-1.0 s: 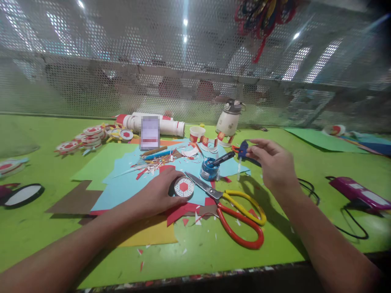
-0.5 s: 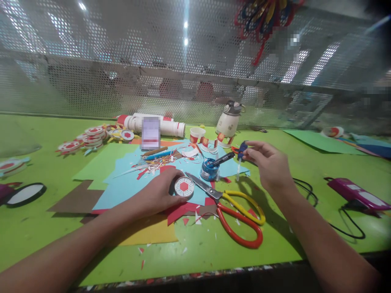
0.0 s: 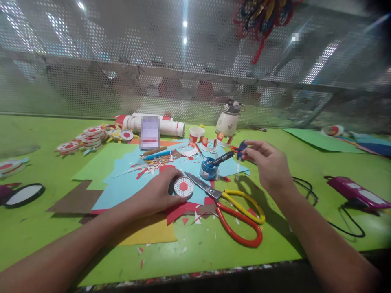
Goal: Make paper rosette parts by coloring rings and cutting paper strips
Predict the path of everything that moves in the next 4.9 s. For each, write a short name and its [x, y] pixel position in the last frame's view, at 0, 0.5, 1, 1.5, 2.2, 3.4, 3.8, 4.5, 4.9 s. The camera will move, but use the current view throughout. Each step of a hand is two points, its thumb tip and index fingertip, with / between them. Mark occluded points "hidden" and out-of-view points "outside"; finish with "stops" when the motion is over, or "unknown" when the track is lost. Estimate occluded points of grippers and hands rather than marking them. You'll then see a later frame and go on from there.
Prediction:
white paper disc with red patterned center: [183, 188] [184, 188] [184, 189] [184, 178] [180, 169] [176, 170] [180, 176] stops
dark blue glue gun: [244, 151] [244, 151] [244, 151] [249, 152] [264, 158] hidden hidden [245, 144] [245, 144]
blue ink jar with black pen: [209, 168] [209, 168] [209, 168] [209, 168] [209, 168] [222, 133] [212, 123] [207, 128] [207, 128]
left hand: [187, 197]/[184, 181] [186, 198]/[183, 181] [190, 201]/[186, 180] [187, 182]/[190, 176] [177, 170]/[181, 157] [173, 166]/[180, 158] [177, 170]/[185, 163] [179, 173]/[187, 166] [179, 175]/[187, 167]
right hand: [245, 150]/[245, 143] [247, 148]/[248, 142] [247, 148]/[247, 143] [254, 145]/[254, 140] [279, 175]/[270, 165] [222, 132]/[223, 127] [212, 121]/[214, 118] [217, 125]/[219, 122] [210, 145]/[210, 142]

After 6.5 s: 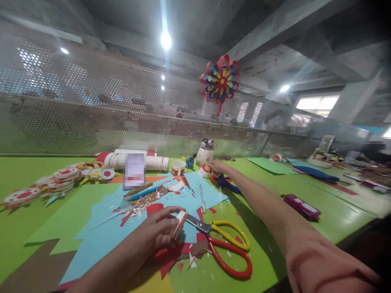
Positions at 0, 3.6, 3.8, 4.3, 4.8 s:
white paper disc with red patterned center: [179, 225] [182, 229] [179, 223] [174, 207] [172, 204]
left hand: [181, 221]/[183, 209] [183, 225]/[184, 212] [180, 218]/[183, 209] [176, 212]/[176, 194] [172, 207]/[174, 187]
right hand: [206, 169]/[207, 167] [204, 154]/[205, 152] [205, 157]/[206, 154] [231, 240]/[221, 232] [228, 249]/[212, 228]

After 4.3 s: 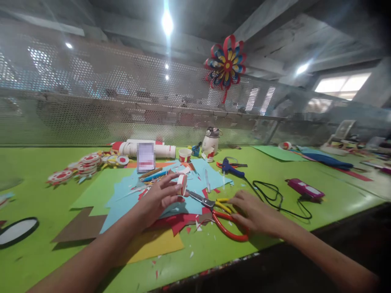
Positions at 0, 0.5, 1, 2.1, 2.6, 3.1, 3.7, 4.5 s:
white paper disc with red patterned center: [182, 184] [180, 180] [173, 174] [168, 167] [171, 172] [171, 174] stops
scissors with red and yellow handles: [213, 207] [214, 208] [224, 192] [215, 189] [214, 198] stops
left hand: [183, 186]/[183, 175] [180, 181]/[181, 167] [175, 176]/[176, 164] [169, 168]/[164, 154] [173, 178]/[173, 161] [173, 180]/[175, 165] [172, 181]/[175, 167] [173, 183]/[175, 169]
right hand: [232, 213]/[224, 207] [230, 220]/[216, 204] [231, 212]/[218, 191] [223, 200]/[214, 198] [217, 219]/[207, 200] [216, 219]/[207, 205] [213, 218]/[207, 205] [211, 215]/[206, 200]

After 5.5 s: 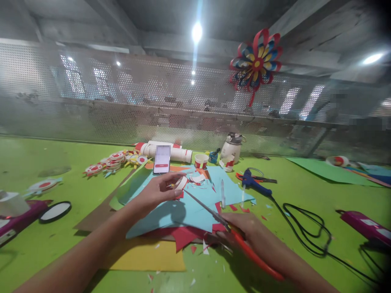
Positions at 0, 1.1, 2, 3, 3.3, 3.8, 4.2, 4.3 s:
left hand: [183, 191]/[186, 176] [182, 194]/[186, 179] [175, 197]/[186, 178] [179, 200]/[190, 181] stops
right hand: [219, 232]/[220, 236] [219, 235]/[221, 241] [224, 234]/[221, 243] [220, 240]/[215, 243] [221, 241]/[216, 246] [221, 243]/[215, 245] stops

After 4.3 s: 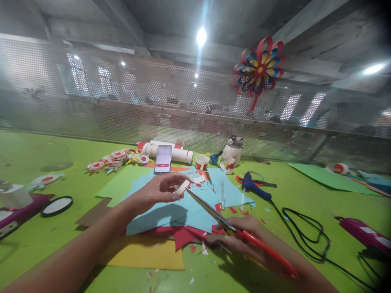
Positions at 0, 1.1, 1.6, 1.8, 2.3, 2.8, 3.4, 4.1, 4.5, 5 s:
left hand: [181, 199]/[191, 183] [183, 198]/[191, 183] [182, 198]/[191, 182] [183, 199]/[191, 181] [181, 200]/[192, 185] [180, 199]/[190, 181] [186, 193]/[188, 170] [191, 195]/[193, 175] stops
right hand: [222, 242]/[213, 243] [228, 242]/[217, 245] [229, 239]/[219, 244] [229, 241]/[216, 241] [232, 243]/[220, 245] [235, 246]/[218, 244] [222, 234]/[216, 236] [218, 232]/[215, 231] [219, 231]/[217, 236] [220, 231]/[213, 237]

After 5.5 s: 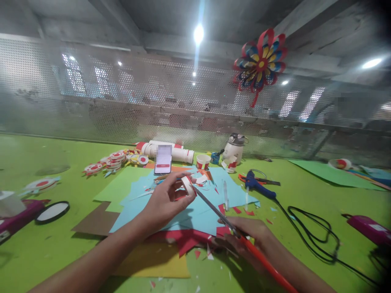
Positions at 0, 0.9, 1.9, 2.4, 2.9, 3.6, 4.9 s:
white paper disc with red patterned center: [188, 186] [188, 185] [181, 187] [185, 194] stops
scissors with red and yellow handles: [235, 231] [237, 233] [241, 235] [239, 239] stops
left hand: [196, 196]/[193, 176] [195, 196]/[193, 175] [176, 177]/[190, 184] [180, 184]/[192, 195] [182, 185]/[191, 198] stops
right hand: [227, 234]/[220, 244] [226, 234]/[221, 244] [235, 250]/[221, 243] [239, 257]/[223, 250] [240, 258]/[224, 255] [242, 259]/[227, 251] [241, 256]/[228, 254]

